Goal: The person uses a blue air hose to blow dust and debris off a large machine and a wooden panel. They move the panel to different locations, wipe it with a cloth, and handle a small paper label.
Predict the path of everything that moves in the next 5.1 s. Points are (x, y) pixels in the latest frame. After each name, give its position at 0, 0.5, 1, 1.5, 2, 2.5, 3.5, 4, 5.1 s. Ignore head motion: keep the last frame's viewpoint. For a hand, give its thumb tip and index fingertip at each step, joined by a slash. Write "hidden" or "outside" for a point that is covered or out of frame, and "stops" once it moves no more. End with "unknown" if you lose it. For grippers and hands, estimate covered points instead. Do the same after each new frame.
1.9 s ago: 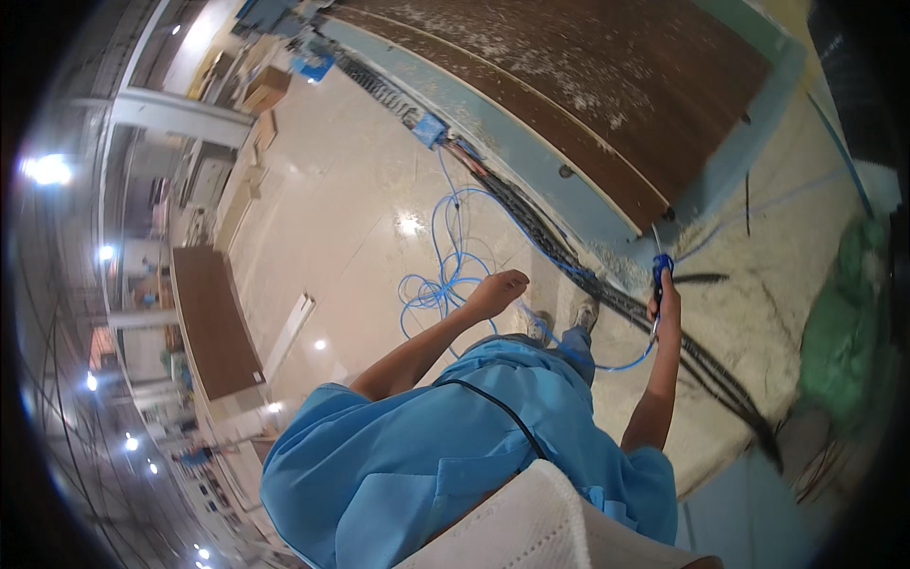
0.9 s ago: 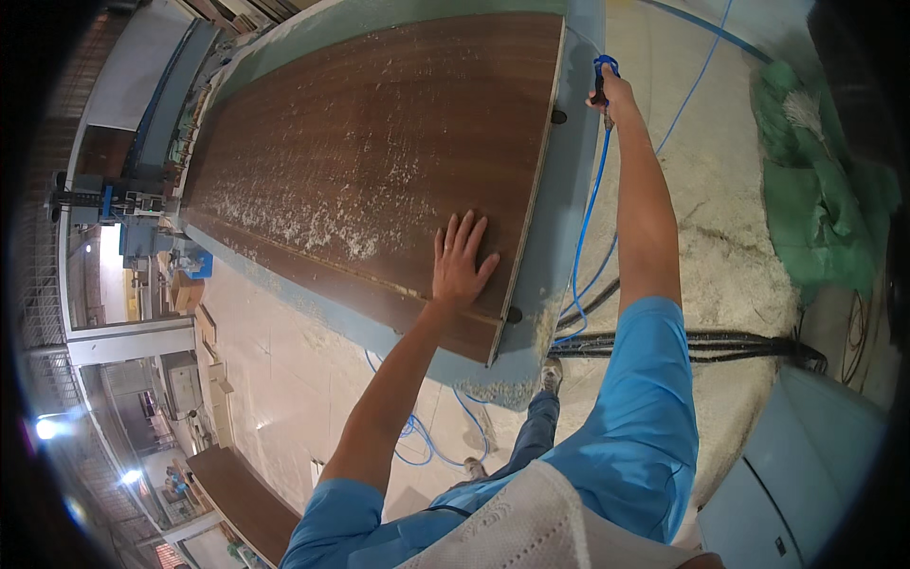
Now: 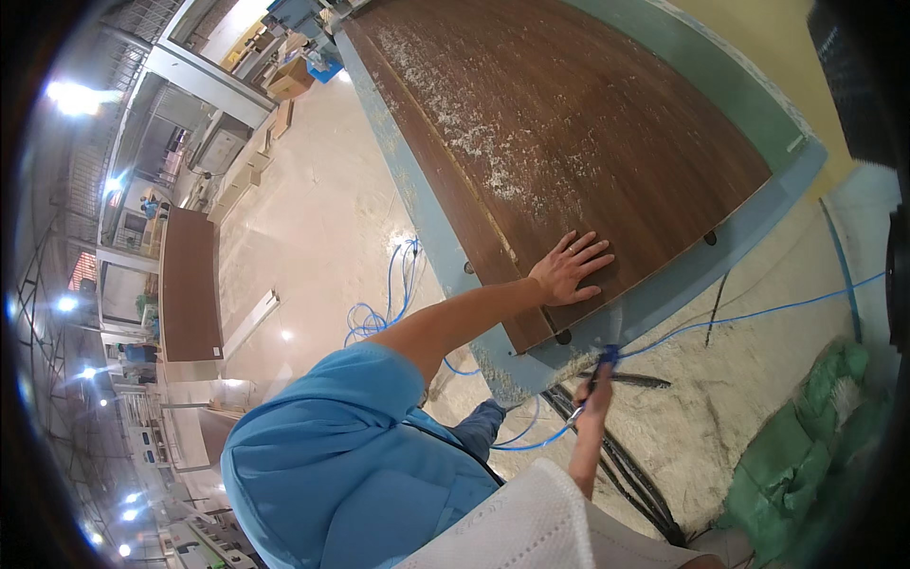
blue air blow gun: (607, 361) (619, 353) (549, 257) (503, 184) (634, 204) (467, 86) (468, 259) (461, 332) (485, 335)
blue air hose: (391, 306) (375, 306) (342, 304) (353, 281) (375, 273) (362, 241) (357, 235) (361, 263) (341, 274)
left hand: (599, 290)/(611, 254) (531, 255)/(534, 238) (375, 353)/(377, 353) (334, 294)/(341, 295) (324, 331)/(328, 336) (335, 255)/(343, 256) (375, 247)/(386, 253) (384, 281)/(394, 285) (400, 368)/(422, 360)
right hand: (609, 362)/(592, 381) (618, 354)/(605, 369) (556, 253)/(553, 274) (504, 181)/(502, 199) (634, 194)/(614, 196) (463, 82)/(464, 97) (462, 263)/(464, 280) (457, 339)/(460, 358) (481, 339)/(469, 345)

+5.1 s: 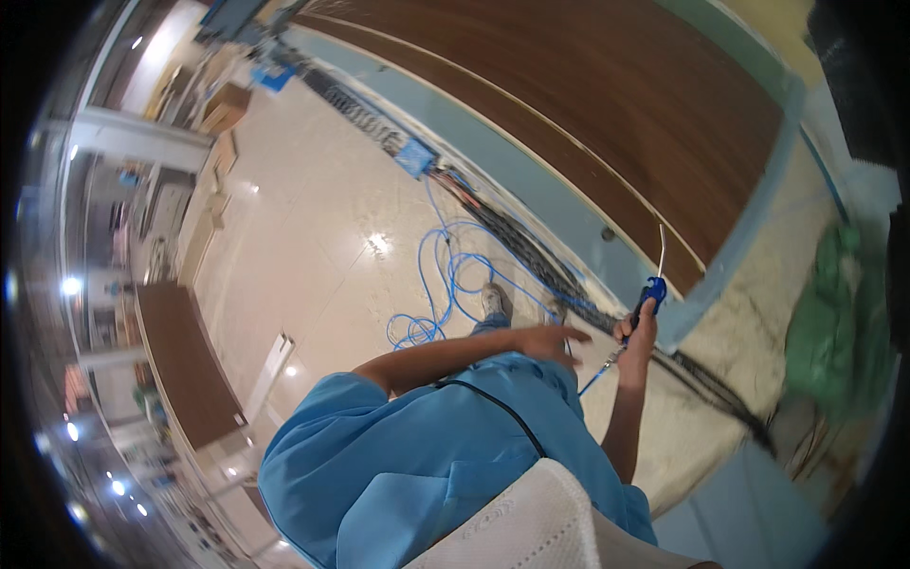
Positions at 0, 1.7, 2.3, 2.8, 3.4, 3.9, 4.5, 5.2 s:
blue air hose: (452, 284) (423, 297) stops
long brown wooden strip: (540, 135) (499, 113) (472, 96) (426, 74) (441, 34) stops
left hand: (572, 360)/(578, 343) (509, 148)/(512, 157) (491, 130)/(491, 137) (426, 181)/(428, 180) (341, 231)/(347, 232) (237, 210)/(238, 210) (266, 251)/(269, 256) (235, 71)/(237, 63)
right hand: (654, 297)/(636, 308) (707, 292)/(703, 299) (704, 301)/(701, 308) (582, 182)/(584, 187) (519, 160)/(521, 162) (339, 166)/(340, 168) (257, 162)/(260, 165) (269, 111)/(274, 113)

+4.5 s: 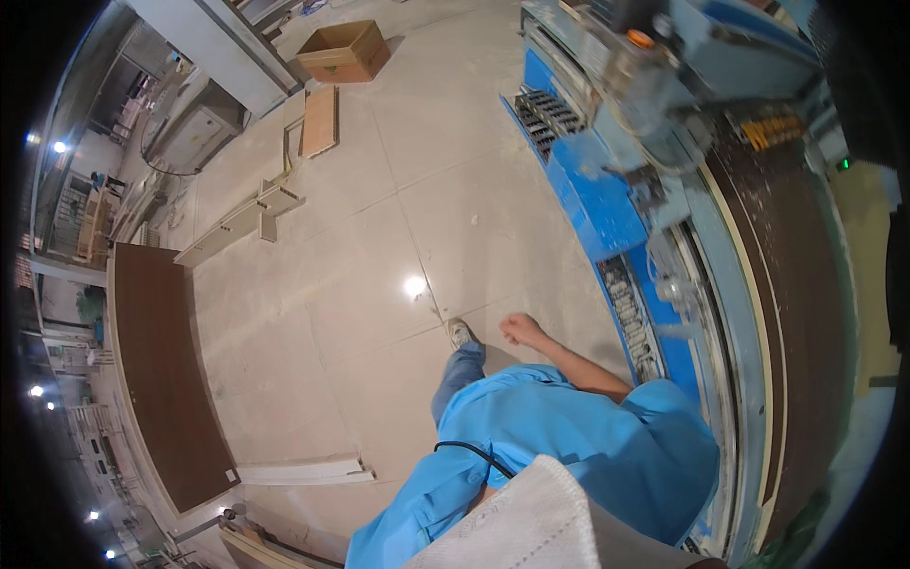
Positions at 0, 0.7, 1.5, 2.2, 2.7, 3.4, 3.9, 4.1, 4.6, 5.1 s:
long brown wooden strip: (764, 313) (764, 313) (639, 83) (619, 57) (628, 70) (668, 131) (738, 372) (738, 372) (715, 332) (727, 340)
short brown wooden strip: hidden outside outside outside outside (605, 6) hidden hidden hidden hidden
left hand: (442, 443)/(439, 445) (496, 62)/(505, 47) (589, 53)/(614, 50) (573, 22)/(594, 21) (576, 27)/(596, 27) (553, 40)/(566, 33) (522, 226)/(522, 224) (551, 304)/(545, 299) (588, 437)/(583, 432) (593, 547)/(590, 541)
right hand: (502, 326)/(503, 331) (504, 182)/(506, 189) (445, 121)/(443, 124) (557, 59)/(561, 69) (626, 62)/(619, 65) (451, 172)/(446, 171) (545, 459)/(544, 463) (586, 529)/(580, 531) (740, 475)/(736, 478) (758, 472)/(752, 468)

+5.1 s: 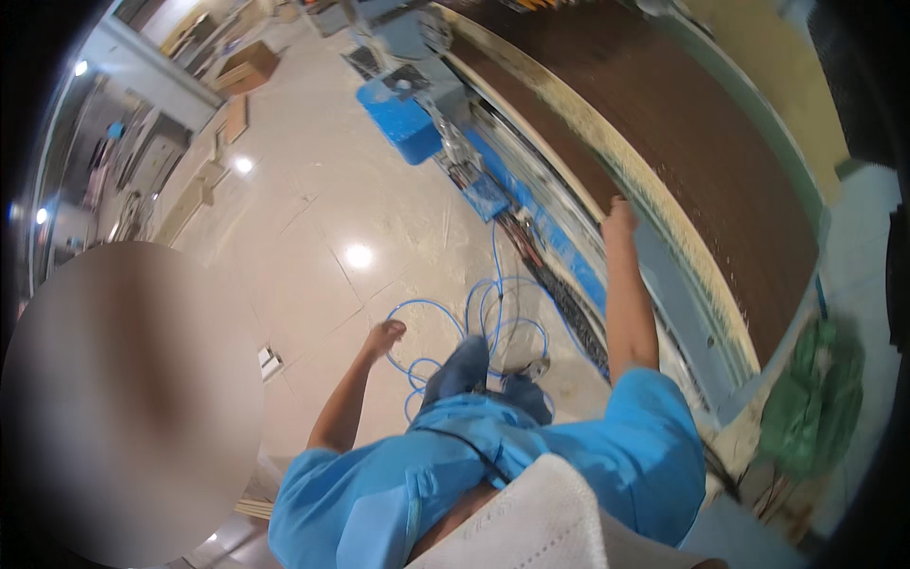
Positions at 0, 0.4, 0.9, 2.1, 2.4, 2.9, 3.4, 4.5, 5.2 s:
long brown wooden strip: (533, 114) (557, 111) (577, 85) (577, 85) (577, 85) (391, 0) (375, 1) (295, 19) (269, 9)
left hand: (400, 328)/(402, 326) (405, 457)/(408, 458) (419, 496)/(424, 497) (272, 206)/(269, 211) (304, 36)/(307, 25) outside outside (257, 20)/(270, 17) (251, 17)/(263, 12)
right hand: (624, 191)/(622, 200) (635, 194)/(632, 202) (576, 377)/(580, 375) (314, 137)/(318, 142) (338, 82)/(336, 88) (379, 5)/(389, 14) (387, 7)/(390, 15) (319, 20)/(326, 21) (281, 1)/(290, 1)

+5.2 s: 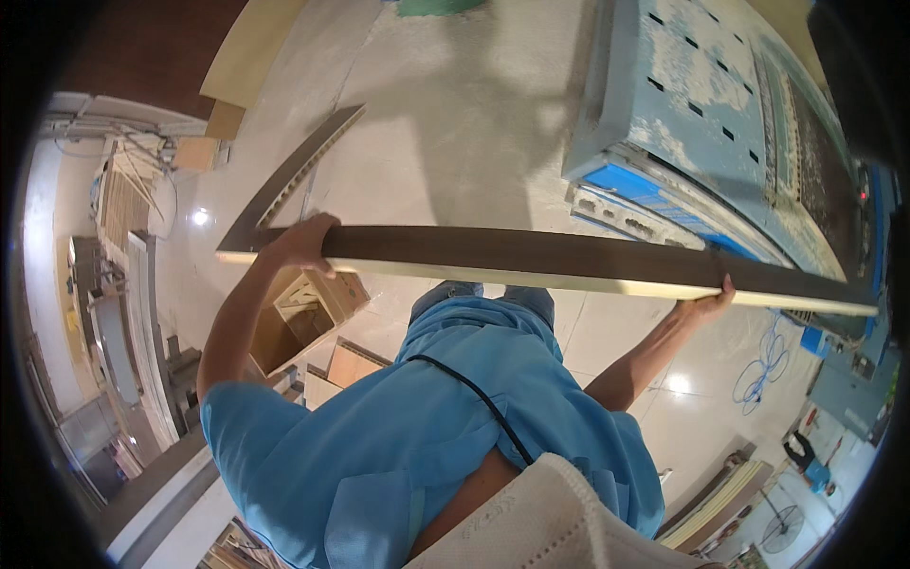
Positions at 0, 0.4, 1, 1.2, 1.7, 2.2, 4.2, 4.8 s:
long brown wooden strip: (540, 259) (553, 252) (668, 251) (669, 250) (723, 216) (745, 157) (750, 56) (757, 10)
short brown wooden strip: (296, 171) (325, 99) (450, 34) (452, 29) (436, 14) (434, 15) (514, 29) (514, 29)
left hand: (331, 277)/(340, 228) (348, 211)/(364, 169) (488, 153)/(506, 120) (490, 147)/(504, 115) (521, 96)/(526, 62) (541, 59)/(545, 31) outside outside
right hand: (729, 280)/(729, 264) (753, 311)/(761, 296) (782, 113)/(795, 108) (692, 12)/(728, 27) unknown

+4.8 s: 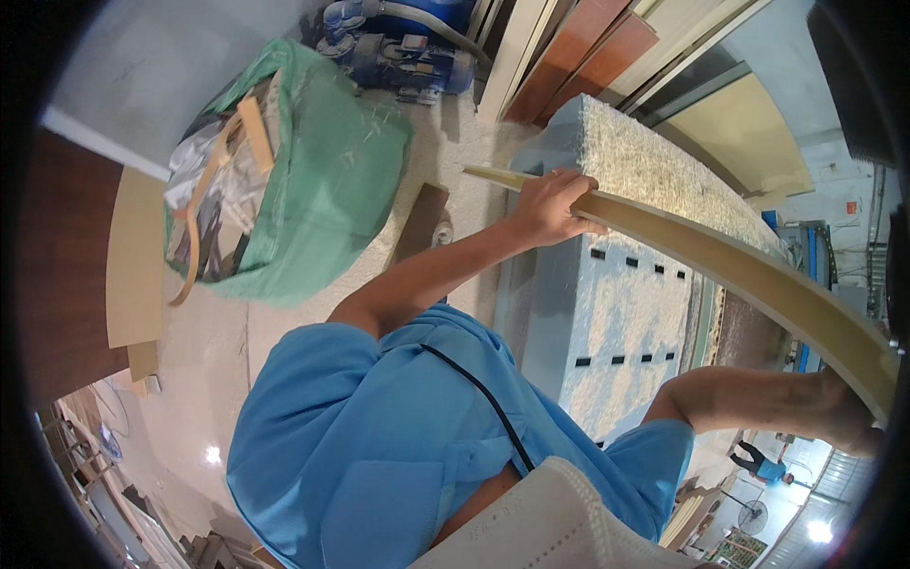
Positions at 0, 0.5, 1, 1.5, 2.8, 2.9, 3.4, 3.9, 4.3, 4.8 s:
long brown wooden strip: (725, 263) (668, 23) outside outside outside outside outside outside outside outside
left hand: (602, 233)/(593, 189) (586, 65)/(570, 35) outside outside (397, 195)/(388, 205) (402, 228)/(396, 244) (427, 217)/(425, 227) (389, 137)/(386, 137) (386, 153)/(389, 159) (414, 100)/(410, 103)

